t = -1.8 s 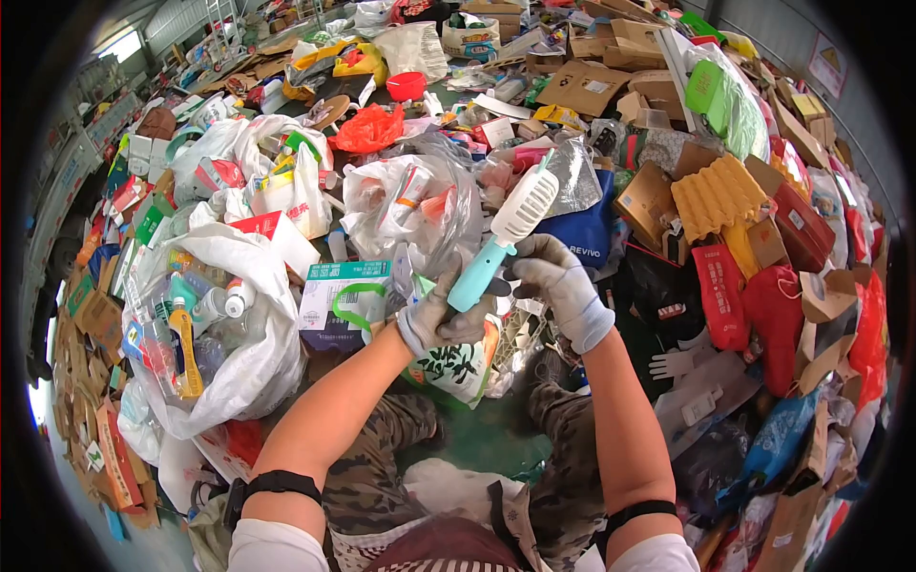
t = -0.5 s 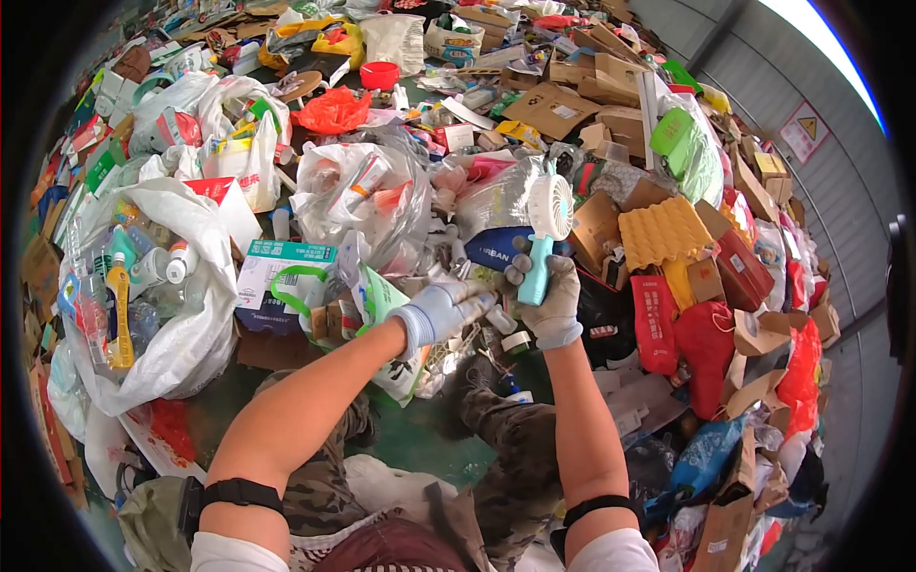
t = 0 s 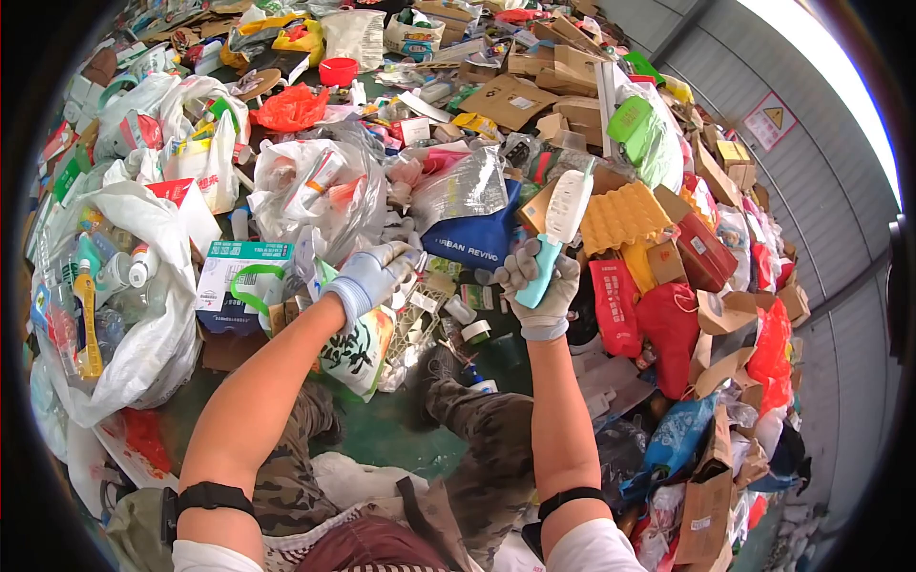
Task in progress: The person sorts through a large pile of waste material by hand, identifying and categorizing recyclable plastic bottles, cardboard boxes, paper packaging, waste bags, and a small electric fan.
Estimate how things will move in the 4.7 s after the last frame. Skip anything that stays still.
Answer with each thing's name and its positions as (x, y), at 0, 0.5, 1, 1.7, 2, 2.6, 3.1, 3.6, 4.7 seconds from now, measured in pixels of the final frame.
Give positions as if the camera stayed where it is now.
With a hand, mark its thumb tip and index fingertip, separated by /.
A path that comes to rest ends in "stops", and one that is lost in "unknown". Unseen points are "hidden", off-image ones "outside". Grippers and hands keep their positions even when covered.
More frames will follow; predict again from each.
white and teal handheld fan: (557, 232) (533, 232) (516, 240) (421, 204) (118, 338) (103, 524) (119, 487) hidden hidden
left hand: (407, 263)/(412, 258) (412, 267)/(409, 261) (424, 278)/(421, 268) (364, 264)/(385, 263) (153, 427)/(173, 396) (124, 533)/(130, 530) (131, 484)/(134, 484) (111, 483)/(109, 482) (437, 310)/(431, 309)
right hand: (564, 257)/(535, 250) (526, 262)/(511, 250) (515, 270)/(502, 253) (447, 235)/(417, 225) (392, 251)/(362, 243) (342, 333)/(343, 336) (537, 364)/(531, 348) (491, 475)/(501, 462) (510, 436)/(531, 427)

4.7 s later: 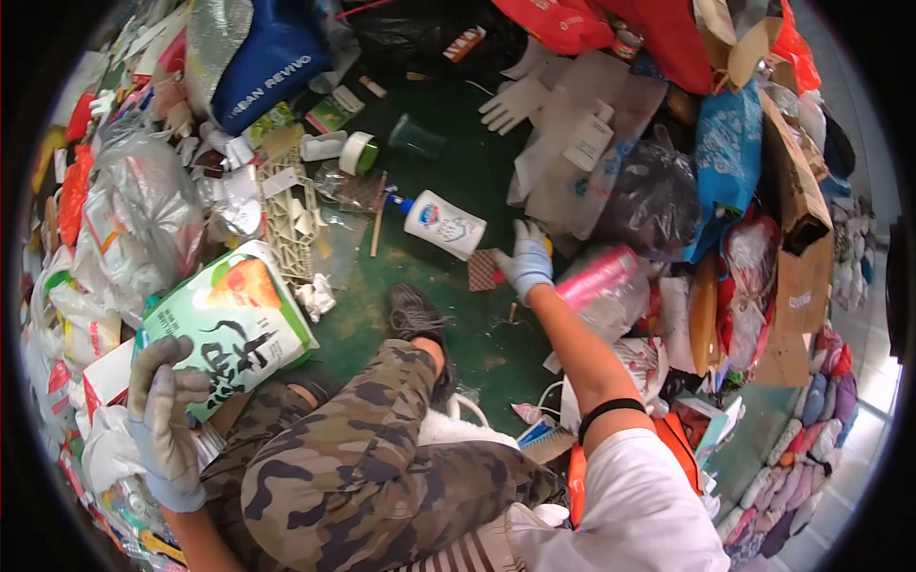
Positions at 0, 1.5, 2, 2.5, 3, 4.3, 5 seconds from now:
white soap bottle with blue pump: (442, 225) (131, 543) (130, 538) (129, 534) stops
clear plastic bag: (607, 293) hidden (598, 293) (574, 291) (186, 462) outside (302, 513)
pink can with yellow rim: (593, 280) hidden (591, 277) (572, 263) (279, 465) outside (355, 515)
left hand: (160, 369)/(171, 343) (138, 538)/(129, 540) (114, 528)/(94, 507) (209, 452)/(195, 406) (240, 468)/(197, 453) outside (298, 540)/(318, 548)
right hand: (498, 252)/(518, 220) (611, 298)/(613, 288) (591, 288)/(623, 297) (613, 262)/(611, 268) (260, 466)/(244, 460) (413, 77)/(416, 78) (342, 484)/(289, 449)

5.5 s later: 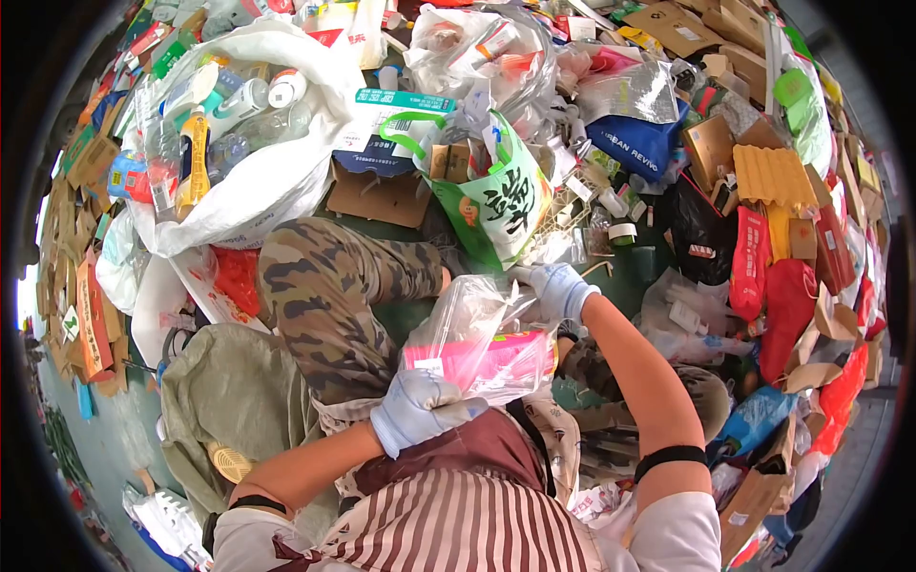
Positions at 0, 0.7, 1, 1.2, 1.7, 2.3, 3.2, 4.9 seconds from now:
clear plastic bag: (479, 332) (517, 314) (513, 329) (520, 325) (527, 336) (524, 354) (575, 321) hidden
pink can with yellow rim: (477, 359) (497, 347) (535, 363) (527, 368) (527, 386) (521, 396) (521, 371) hidden
left hand: (477, 411)/(447, 416) (475, 260)/(494, 254) (506, 281)/(527, 270) (511, 280)/(524, 270) (520, 289)/(530, 273) (520, 302)/(525, 310) (575, 286)/(571, 299) unknown
right hand: (527, 320)/(516, 282) (563, 333)/(564, 292) (568, 332)/(564, 284) (546, 338)/(538, 295) (544, 354)/(548, 302) (550, 365)/(550, 336) (576, 339)/(590, 297) unknown

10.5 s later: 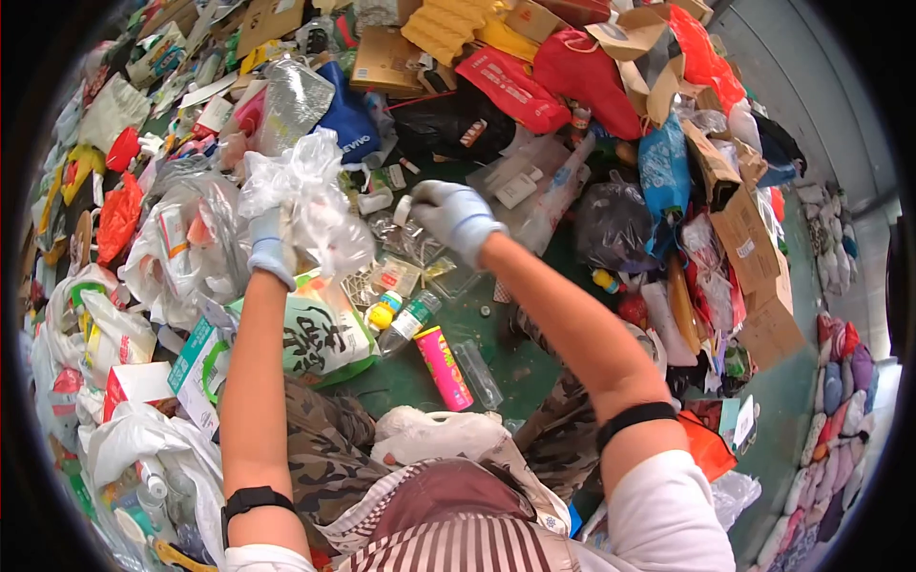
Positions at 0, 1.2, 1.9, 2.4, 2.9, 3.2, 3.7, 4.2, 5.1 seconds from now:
clear plastic bag: (308, 200) (301, 222) (289, 222) (272, 243) (280, 224) (279, 223) (363, 215) (340, 243) (391, 235)
white bag with red print: hidden (679, 414) (671, 396) (746, 416) stops
blue-handled brush: hidden hidden (591, 436) (587, 433) (604, 385) (620, 394) stops
small blue box: hidden hidden (567, 435) (567, 435) (569, 367) (556, 360) stops
small pink pouch: hidden hidden (557, 416) (557, 416) (532, 360) (533, 373) stops
clear plastic cup: hidden (517, 436) (517, 436) (517, 436) (517, 436) (517, 436) (545, 271) hidden hidden
left hand: (284, 201)/(285, 193) (265, 223)/(281, 217) (239, 234)/(255, 228) (230, 244)/(247, 241) (238, 237)/(249, 238) (257, 243)/(259, 238) (359, 223)/(345, 216) (314, 231)/(327, 226) (382, 247)/(376, 228)
right hand: (416, 210)/(414, 202) (594, 297)/(605, 255) (705, 407)/(708, 405) (576, 442)/(589, 449) (584, 391)/(591, 390) (523, 438)/(552, 425) (560, 264)/(562, 249) (447, 237)/(441, 217) (511, 259)/(510, 253)

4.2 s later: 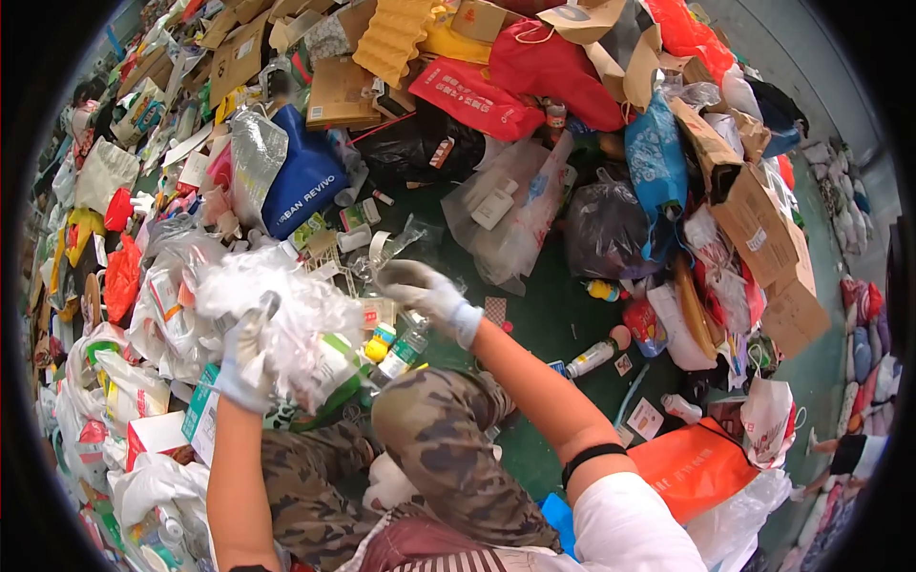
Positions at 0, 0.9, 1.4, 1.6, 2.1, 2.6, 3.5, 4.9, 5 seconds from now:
clear plastic bag: (283, 315) (330, 300) (276, 296) (269, 294) (308, 270) (325, 237) (641, 409) (152, 344) (150, 331)
bubble wrap piece: hidden (478, 265) (324, 225) (307, 216) (341, 196) (398, 200) hidden hidden hidden
frosted flat plastic bag: (508, 212) (500, 203) (500, 220) (500, 250) (560, 242) (790, 511) (765, 540) hidden hidden
left hand: (257, 307)/(269, 300) (317, 317)/(318, 293) (270, 298)/(280, 289) (267, 287)/(279, 278) (302, 266)/(311, 266) (291, 233)/(286, 214) (655, 393)/(655, 371) (157, 357)/(133, 364) (163, 340)/(140, 342)
right hand: (390, 292)/(388, 266) (481, 295)/(481, 286) (410, 301)/(391, 247) (518, 268)/(559, 240) (608, 303)/(613, 293) (755, 564)/(759, 559) (691, 454)/(687, 416) (396, 390)/(397, 369) (407, 419)/(401, 395)

